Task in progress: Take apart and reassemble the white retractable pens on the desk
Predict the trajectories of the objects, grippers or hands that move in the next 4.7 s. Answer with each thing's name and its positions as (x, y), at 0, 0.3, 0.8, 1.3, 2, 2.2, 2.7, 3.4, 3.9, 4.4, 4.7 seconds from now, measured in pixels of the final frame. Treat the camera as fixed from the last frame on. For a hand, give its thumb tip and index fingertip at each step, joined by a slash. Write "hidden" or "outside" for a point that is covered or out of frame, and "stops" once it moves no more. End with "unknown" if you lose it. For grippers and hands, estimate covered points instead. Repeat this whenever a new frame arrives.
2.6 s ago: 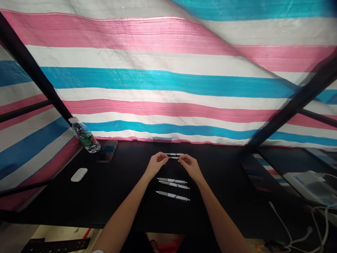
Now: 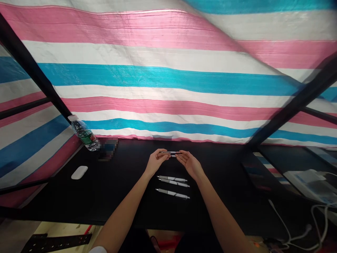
grey pen grip section: hidden (163, 158) (165, 151) (162, 147) (158, 148) (160, 148) (165, 149) (165, 151) (166, 152) (166, 151) (164, 150)
thin pen ink refill: (174, 153) (176, 150) (177, 149) (178, 149) (179, 148) (179, 148) (178, 148) (175, 150) stops
left hand: (169, 155)/(167, 151) (161, 156)/(160, 156) (165, 154)/(165, 153) (160, 149)/(162, 147) (161, 151)/(159, 150) (162, 152)/(162, 150) (161, 151)/(162, 149) (161, 150)/(163, 148) (163, 151)/(164, 149) (162, 150)/(164, 149) (160, 149)/(162, 148)
right hand: (187, 151)/(181, 151) (190, 150)/(185, 149) (191, 150)/(187, 149) (191, 149)/(187, 148) (193, 149)/(188, 148) (192, 149)/(189, 148) (192, 149)/(188, 148) (190, 150)/(185, 149) (188, 150)/(182, 150) (185, 152)/(180, 150) (184, 160)/(187, 160)

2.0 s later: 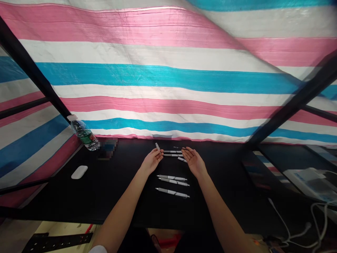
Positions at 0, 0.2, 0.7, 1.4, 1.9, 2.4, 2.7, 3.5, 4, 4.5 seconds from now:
white retractable pen (barrel): (182, 160) (182, 160) (182, 160) (182, 160) (182, 160) (182, 160) (182, 159) (187, 151) (185, 150) (183, 156)
grey pen grip section: (157, 147) (160, 147) (165, 148) (165, 150) (166, 151) (165, 151) (163, 149) (163, 149) (162, 149) (166, 152)
thin pen ink refill: (179, 148) (179, 147) (178, 147) (175, 149) (173, 151) (173, 150) (172, 149) (172, 149) (171, 149) (172, 154)
right hand: (192, 148)/(188, 147) (192, 148)/(188, 147) (192, 148)/(188, 147) (190, 149)/(185, 149) (187, 149)/(182, 149) (185, 151)/(180, 149) (183, 159)/(187, 159) (188, 151)/(186, 151) (187, 152)/(186, 150) (182, 155)/(180, 153)

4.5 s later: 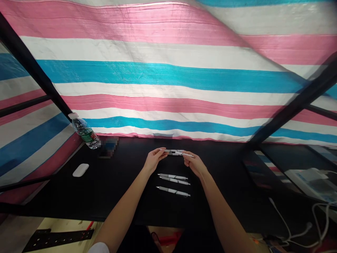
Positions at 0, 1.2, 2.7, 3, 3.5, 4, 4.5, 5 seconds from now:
white retractable pen (barrel): (184, 155) (182, 153) (182, 153) (182, 153) (184, 152) (194, 154) (196, 154) (190, 154)
grey pen grip section: (167, 151) (170, 153) (170, 154) (171, 153) (173, 154) (183, 158) (185, 156) (178, 158)
left hand: (164, 149)/(166, 148) (167, 150)/(168, 156) (169, 152)/(169, 155) (169, 153)/(169, 154) (167, 150)/(169, 153) (163, 150)/(165, 154) (164, 154)/(165, 158) (172, 158)/(173, 158)
right hand: (183, 154)/(181, 152) (184, 152)/(181, 151) (185, 151)/(181, 151) (185, 150)/(181, 151) (188, 149)/(184, 151) (207, 147)/(201, 152) (208, 150)/(206, 155) (201, 149)/(198, 155)

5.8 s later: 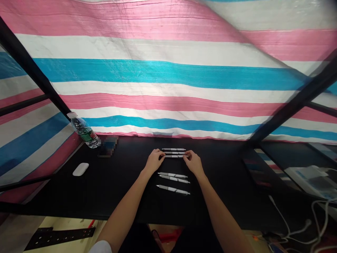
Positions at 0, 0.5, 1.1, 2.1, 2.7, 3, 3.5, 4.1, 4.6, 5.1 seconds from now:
white retractable pen (barrel): (178, 176) (178, 176) (175, 176) (176, 158) (177, 159) (177, 160) (178, 160) (178, 161) (179, 160) (184, 159)
grey pen grip section: (164, 174) (164, 174) (163, 174) (169, 156) (169, 157) (169, 158) (169, 158) (170, 160) (170, 158) (167, 156)
left hand: (164, 157)/(166, 156) (164, 156)/(165, 156) (164, 155)/(165, 155) (169, 158)/(172, 155) (172, 159)/(173, 155) (172, 158)/(172, 158) (172, 160)/(173, 158) (170, 157)/(168, 162) (170, 156)/(168, 162) (166, 158)/(167, 157)
right hand: (184, 156)/(184, 155) (185, 155)/(186, 156) (172, 173)/(172, 173) (177, 159)/(174, 158) (177, 159)/(174, 158) (176, 159)/(172, 158) (176, 160)/(173, 160) (175, 161)/(172, 160) (176, 160)/(172, 159) (182, 159)/(179, 159)

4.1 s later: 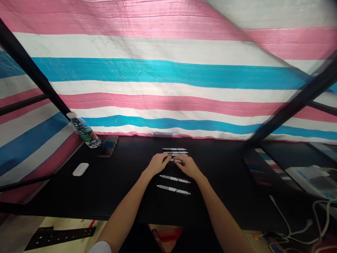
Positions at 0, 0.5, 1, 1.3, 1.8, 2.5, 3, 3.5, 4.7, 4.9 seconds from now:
white retractable pen (barrel): (179, 161) (179, 160) (185, 159) (185, 159) (182, 161) (193, 155) (190, 154) (190, 150) (192, 153) (192, 154)
grey pen grip section: (170, 160) (170, 158) (167, 156) (166, 159) (166, 160) hidden hidden (163, 156) (161, 147) (162, 149)
thin pen ink refill: hidden hidden (175, 157) (175, 158) (174, 160) (177, 164) stops
left hand: (171, 157)/(168, 162) (170, 156)/(168, 162) (166, 158)/(167, 157) (165, 159)/(166, 159) (172, 160)/(172, 161) (171, 162)/(170, 164) (170, 159)/(169, 161) (169, 156)/(171, 154) (166, 149)/(162, 149) (167, 151)/(162, 150)
right hand: (175, 161)/(172, 160) (176, 160)/(173, 159) (182, 159)/(179, 159) (183, 159)/(180, 159) (178, 161)/(174, 161) (191, 154)/(187, 153) (186, 154)/(184, 153) (190, 148)/(187, 145) stops

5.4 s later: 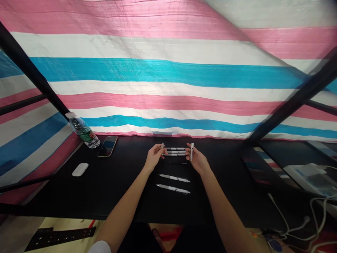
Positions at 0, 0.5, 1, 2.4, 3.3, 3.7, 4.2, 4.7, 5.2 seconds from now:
white retractable pen (barrel): (192, 151) (190, 152) (188, 150) (183, 158) stops
grey pen grip section: (162, 146) (162, 147) (163, 147) (165, 157) stops
thin pen ink refill: (176, 163) (176, 163) (176, 163) (176, 163) (175, 163) (174, 156) (174, 151) (174, 148) (177, 146)
left hand: (165, 148)/(164, 147) (165, 148)/(165, 147) (165, 148)/(165, 147) (164, 158)/(166, 158) (168, 163)/(169, 164) (169, 158)/(170, 160) (169, 152)/(168, 152) (164, 147)/(164, 148) (163, 146)/(161, 147)
right hand: (192, 146)/(188, 144) (189, 148)/(188, 146) (186, 151)/(184, 149) (183, 158)/(183, 159) (179, 162)/(178, 163) (179, 157)/(178, 159) (184, 150)/(179, 150) (187, 148)/(182, 148) (191, 145)/(189, 147)

